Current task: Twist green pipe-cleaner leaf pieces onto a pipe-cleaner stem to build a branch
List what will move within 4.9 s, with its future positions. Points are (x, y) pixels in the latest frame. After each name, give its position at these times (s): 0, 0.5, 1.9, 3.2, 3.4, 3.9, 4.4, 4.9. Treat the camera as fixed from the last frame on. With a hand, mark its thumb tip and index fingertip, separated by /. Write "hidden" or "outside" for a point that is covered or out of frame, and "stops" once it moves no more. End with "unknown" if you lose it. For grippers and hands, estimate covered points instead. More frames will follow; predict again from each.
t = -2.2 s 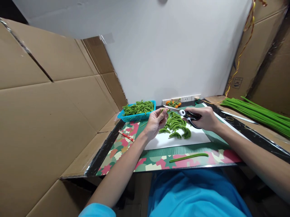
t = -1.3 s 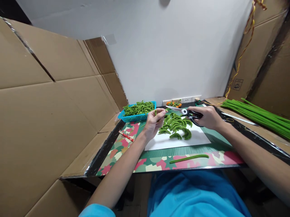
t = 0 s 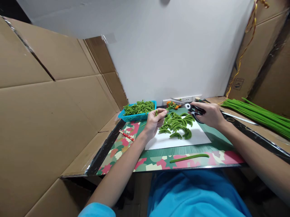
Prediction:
black-handled scissors: (189, 107) (203, 110) (186, 107) (182, 110) (182, 110) (184, 116) (182, 109) (182, 110)
short green pipe-cleaner piece: (157, 112) (174, 129) (159, 112) (157, 111) (157, 112) (156, 111) (155, 112) (161, 115)
left hand: (168, 112)/(167, 114) (182, 133)/(182, 134) (168, 109)/(169, 108) (164, 107)/(163, 106) (165, 107)/(164, 107) (164, 107)/(163, 107) (163, 107)/(163, 108) (171, 112)/(173, 112)
right hand: (194, 112)/(189, 105) (207, 113)/(205, 109) (194, 113)/(188, 104) (190, 115)/(183, 107) (189, 116)/(183, 107) (184, 123)/(179, 115) (188, 115)/(183, 107) (189, 115)/(182, 107)

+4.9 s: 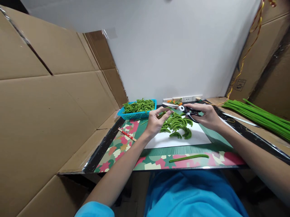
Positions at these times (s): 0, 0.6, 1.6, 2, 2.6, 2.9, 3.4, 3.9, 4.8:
black-handled scissors: (183, 109) (183, 112) (188, 109) (185, 111) (187, 111) (186, 112) (182, 115) (183, 111) (182, 115)
left hand: (172, 111)/(174, 111) (170, 112)/(171, 113) (167, 111)/(168, 114) (168, 113)/(169, 116) (168, 113)/(168, 115) (168, 113)/(168, 115) (169, 118)/(169, 117) (170, 114)/(171, 116) (167, 116)/(168, 115)
right hand: (190, 115)/(183, 106) (191, 116)/(183, 108) (196, 113)/(187, 105) (195, 115)/(185, 108) (196, 114)/(186, 107) (196, 115)/(185, 108) (188, 121)/(181, 112) (187, 120)/(182, 110) (189, 120)/(181, 111)

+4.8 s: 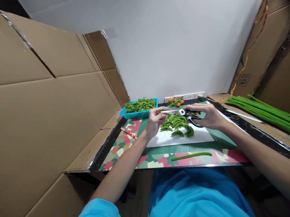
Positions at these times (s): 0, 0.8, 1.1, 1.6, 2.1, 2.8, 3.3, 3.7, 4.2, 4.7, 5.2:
black-handled scissors: (183, 113) (183, 113) (183, 113) (183, 109) (205, 105) (205, 108) (222, 111) stops
short green pipe-cleaner piece: (160, 112) (162, 112) (162, 113) (162, 111) (163, 109) (164, 110) (173, 114) (176, 113) (180, 131) (192, 149) (192, 149)
left hand: (169, 115)/(169, 114) (170, 115)/(169, 115) (171, 115)/(170, 114) (171, 110)/(172, 113) (169, 107)/(171, 110) (173, 109)/(172, 111) (176, 122)/(176, 114) (181, 121)/(180, 116) (186, 128)/(184, 134) (180, 117)/(178, 120) (177, 112)/(176, 119)
right hand: (191, 118)/(183, 109) (190, 118)/(182, 110) (189, 120)/(182, 111) (188, 116)/(183, 108) (206, 110)/(205, 105) (204, 110)/(201, 109) (178, 119)/(173, 116) (188, 110)/(192, 117) (192, 103)/(199, 113) (187, 109)/(194, 120) (186, 110)/(187, 111)

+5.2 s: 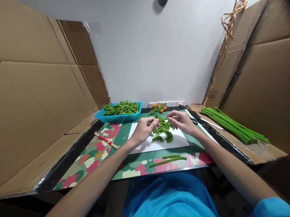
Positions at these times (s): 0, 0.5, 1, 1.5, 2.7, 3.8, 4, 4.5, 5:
green pipe-cleaner leaf piece: (162, 119) (163, 118) (163, 117) (163, 118) (162, 119) (160, 122) stops
left hand: (159, 120)/(158, 127) (158, 118)/(157, 123) (159, 118)/(158, 120) (159, 118)/(158, 122) (157, 117)/(155, 122) (159, 119)/(157, 123) (161, 121)/(158, 125) (165, 126)/(163, 131) (163, 124)/(161, 125)
right hand: (168, 118)/(168, 120) (168, 117)/(168, 119) (169, 117)/(168, 119) (169, 118)/(168, 120) (168, 118)/(170, 122) (164, 127)/(163, 128) (163, 129)/(161, 130) (163, 129)/(160, 128) (163, 127)/(160, 128)

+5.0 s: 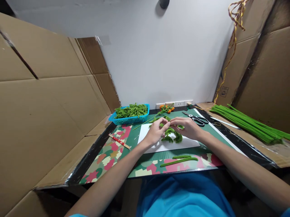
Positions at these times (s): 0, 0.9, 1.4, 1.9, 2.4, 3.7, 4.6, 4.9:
green pipe-cleaner leaf piece: (169, 123) (169, 123) (169, 123) (163, 122) (166, 123) (169, 122) (167, 123) (167, 122)
left hand: (171, 123)/(169, 125) (171, 122)/(168, 125) (171, 122)/(168, 124) (166, 118)/(163, 121) (170, 122)/(166, 123) (171, 123)/(166, 121) (170, 120)/(161, 123) (168, 119)/(162, 121)
right hand: (172, 127)/(168, 127) (171, 127)/(169, 126) (172, 127)/(171, 127) (188, 112)/(186, 111) (184, 114)/(183, 114) (171, 125)/(174, 127) (170, 126)/(172, 131) (170, 127)/(167, 122)

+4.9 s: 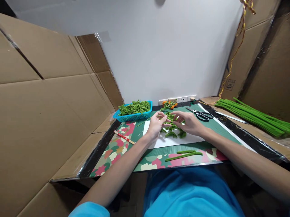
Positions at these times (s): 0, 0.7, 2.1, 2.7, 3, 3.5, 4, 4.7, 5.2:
green pipe-cleaner leaf piece: (169, 117) (171, 116) (173, 117) (173, 118) (173, 118) (173, 118) (173, 119) (174, 120) (174, 122)
left hand: (171, 115)/(165, 117) (173, 116)/(168, 116) (175, 119)/(173, 119) (176, 119)/(173, 119) (176, 119)/(173, 119) (175, 120)/(172, 121) (174, 121)/(174, 121) (175, 119)/(174, 122) (172, 124)/(175, 125)
right hand: (173, 122)/(170, 117) (175, 121)/(172, 120) (174, 117)/(174, 119) (173, 116)/(176, 123) (173, 117)/(178, 124) (173, 117)/(175, 121) (173, 119)/(176, 122) (176, 120)/(175, 123) (175, 121)/(180, 124)

